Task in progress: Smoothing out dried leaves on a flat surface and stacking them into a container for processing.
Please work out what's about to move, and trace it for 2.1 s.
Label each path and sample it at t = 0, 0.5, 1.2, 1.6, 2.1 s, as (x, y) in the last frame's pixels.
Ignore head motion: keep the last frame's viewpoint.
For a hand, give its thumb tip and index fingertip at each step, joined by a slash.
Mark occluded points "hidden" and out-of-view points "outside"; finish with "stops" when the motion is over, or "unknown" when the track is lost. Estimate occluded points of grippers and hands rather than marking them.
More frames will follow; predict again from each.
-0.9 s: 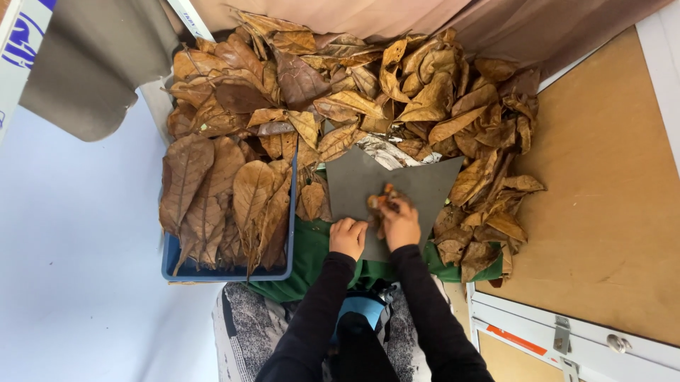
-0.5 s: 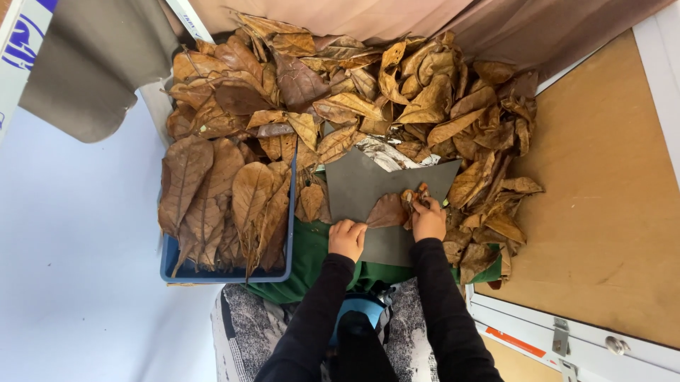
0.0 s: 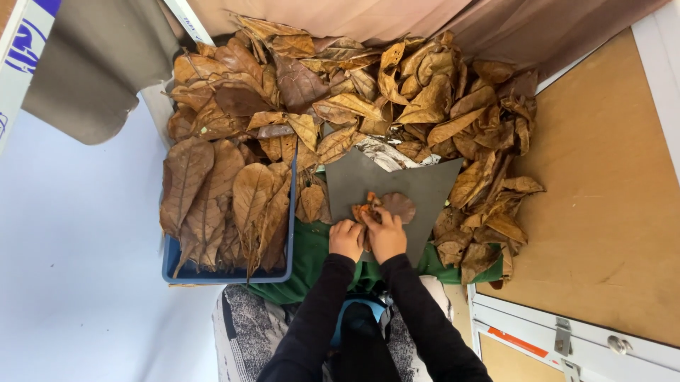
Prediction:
crumpled orange-brown wiping rag: (367, 209) (425, 205) (377, 222) (371, 207) (407, 189)
right hand: (372, 225)/(364, 213) (428, 215)/(427, 201) (392, 229)/(387, 212) (380, 219)/(374, 213) (408, 205)/(403, 190)

